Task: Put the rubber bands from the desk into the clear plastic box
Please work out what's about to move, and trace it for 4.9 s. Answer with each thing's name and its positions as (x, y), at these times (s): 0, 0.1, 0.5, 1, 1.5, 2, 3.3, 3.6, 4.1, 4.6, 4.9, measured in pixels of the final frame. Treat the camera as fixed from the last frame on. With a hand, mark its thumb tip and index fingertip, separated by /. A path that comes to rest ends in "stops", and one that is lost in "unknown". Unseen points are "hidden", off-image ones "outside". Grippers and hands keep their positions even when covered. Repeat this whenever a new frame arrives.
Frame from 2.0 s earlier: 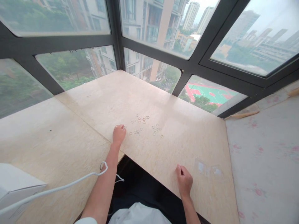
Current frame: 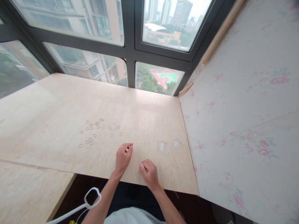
red rubber band: (81, 146) (81, 146) (81, 146) (81, 146) (80, 147) (94, 139) (171, 144) hidden hidden hidden hidden
left hand: (131, 146)/(133, 145) (122, 152)/(124, 151) (118, 159)/(121, 159) (117, 164)/(119, 166) (117, 163)/(121, 161) (116, 160)/(120, 159) (121, 157)/(121, 156) (120, 158)/(121, 156) (91, 151)/(95, 149) (76, 136)/(78, 131) (76, 133)/(79, 134)
right hand: (142, 164)/(140, 172) (141, 164)/(141, 171) (111, 144)/(111, 147) (81, 147)/(80, 144) (78, 148)/(83, 145) (94, 142)/(95, 143) (172, 142)/(172, 145) (169, 158)/(168, 160) (160, 168)/(163, 169) (161, 168)/(163, 167) (161, 167)/(163, 164)

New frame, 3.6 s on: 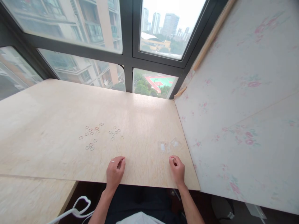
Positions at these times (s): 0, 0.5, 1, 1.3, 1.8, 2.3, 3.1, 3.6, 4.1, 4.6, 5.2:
dark rubber band: (81, 138) (81, 138) (81, 138) (79, 138) (79, 140) (110, 133) (166, 142) hidden hidden hidden hidden
left hand: (124, 160)/(125, 159) (94, 155)/(98, 154) (76, 142)/(78, 137) (76, 140)/(79, 141) (74, 141)/(79, 142) (107, 132)/(109, 133) (165, 142)/(168, 138) (160, 150)/(163, 152) (133, 162)/(138, 161) (131, 167)/(136, 165) (130, 170)/(135, 167)
right hand: (171, 157)/(170, 159) (163, 167)/(165, 168) (164, 167)/(165, 166) (164, 166)/(166, 163) (164, 166)/(165, 162) (164, 166)/(165, 163) (168, 164)/(165, 163) (167, 164)/(164, 163) (142, 148)/(140, 144) (97, 139)/(94, 137) (92, 139)/(94, 136)

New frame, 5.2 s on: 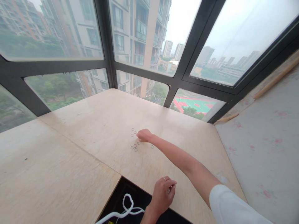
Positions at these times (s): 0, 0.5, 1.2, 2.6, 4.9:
thin rubber band: (137, 136) (157, 142) (221, 177) (216, 172) hidden
left hand: (173, 186)/(179, 185) (174, 184)/(178, 184) (179, 181)/(178, 180) (179, 183)/(178, 181) (131, 136)/(131, 137)
right hand: (137, 139)/(138, 137) (159, 144)/(159, 144) (227, 177)/(226, 179) (219, 172)/(215, 171) unknown

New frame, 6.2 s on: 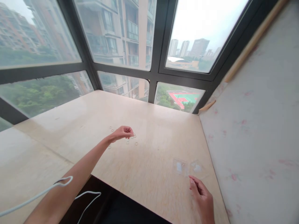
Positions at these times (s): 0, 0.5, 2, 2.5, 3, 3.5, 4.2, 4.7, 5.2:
thin rubber band: (134, 135) (184, 152) hidden hidden hidden hidden hidden hidden hidden
greenish rubber band: (111, 127) (111, 127) (111, 127) (110, 128) (108, 129) (119, 128) (179, 152) (194, 160) (188, 164)
left hand: (134, 136)/(132, 136) (180, 152)/(180, 154) unknown
right hand: (191, 181)/(189, 178) (193, 179)/(189, 177) (122, 131)/(122, 129) (110, 127)/(112, 128) (110, 129)/(109, 128) (118, 130)/(122, 129) (177, 151)/(180, 153) (194, 160)/(197, 163) (188, 162)/(189, 165)

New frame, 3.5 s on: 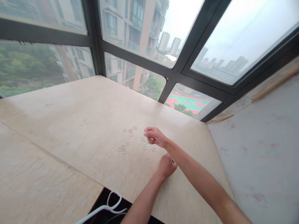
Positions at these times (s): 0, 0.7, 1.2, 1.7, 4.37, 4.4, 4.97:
greenish rubber band: (145, 133) (213, 169) (224, 178) (214, 179) hidden hidden hidden
red rubber band: (125, 131) (125, 131) (125, 131) (125, 131) (123, 131) (124, 131) (166, 141)
left hand: (175, 161)/(175, 165) (177, 153)/(176, 155) (177, 152)/(175, 153) (177, 153)/(176, 153) (126, 132)/(125, 133) (126, 132)/(125, 133) (172, 140)/(168, 142)
right hand: (145, 136)/(147, 134) (212, 168)/(211, 169) (226, 178)/(226, 180) (214, 177)/(214, 180) unknown

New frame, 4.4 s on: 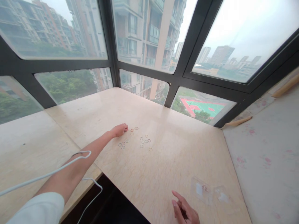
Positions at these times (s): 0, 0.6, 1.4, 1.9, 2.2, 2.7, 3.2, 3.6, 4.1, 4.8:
red rubber band: (127, 130) (161, 140) (198, 181) stops
dark rubber band: (149, 141) (149, 141) (149, 141) (149, 141) (149, 141) (149, 141) (149, 140) (150, 143) (155, 144) (197, 169)
left hand: (127, 131)/(126, 131) (163, 138)/(160, 140) (201, 177)/(205, 177) (180, 164)/(182, 167) (179, 166)/(181, 169) (177, 163)/(179, 162) (176, 164)/(179, 163) (176, 167)/(179, 165) (177, 171)/(180, 174) (178, 166)/(183, 166)
right hand: (174, 203)/(171, 194) (175, 201)/(170, 195) (176, 201)/(170, 195) (172, 203)/(167, 196) (166, 176)/(161, 172) (152, 140)/(150, 139) (150, 141)/(150, 140) (151, 144)/(150, 144) (155, 144)/(156, 145) (195, 166)/(197, 168)

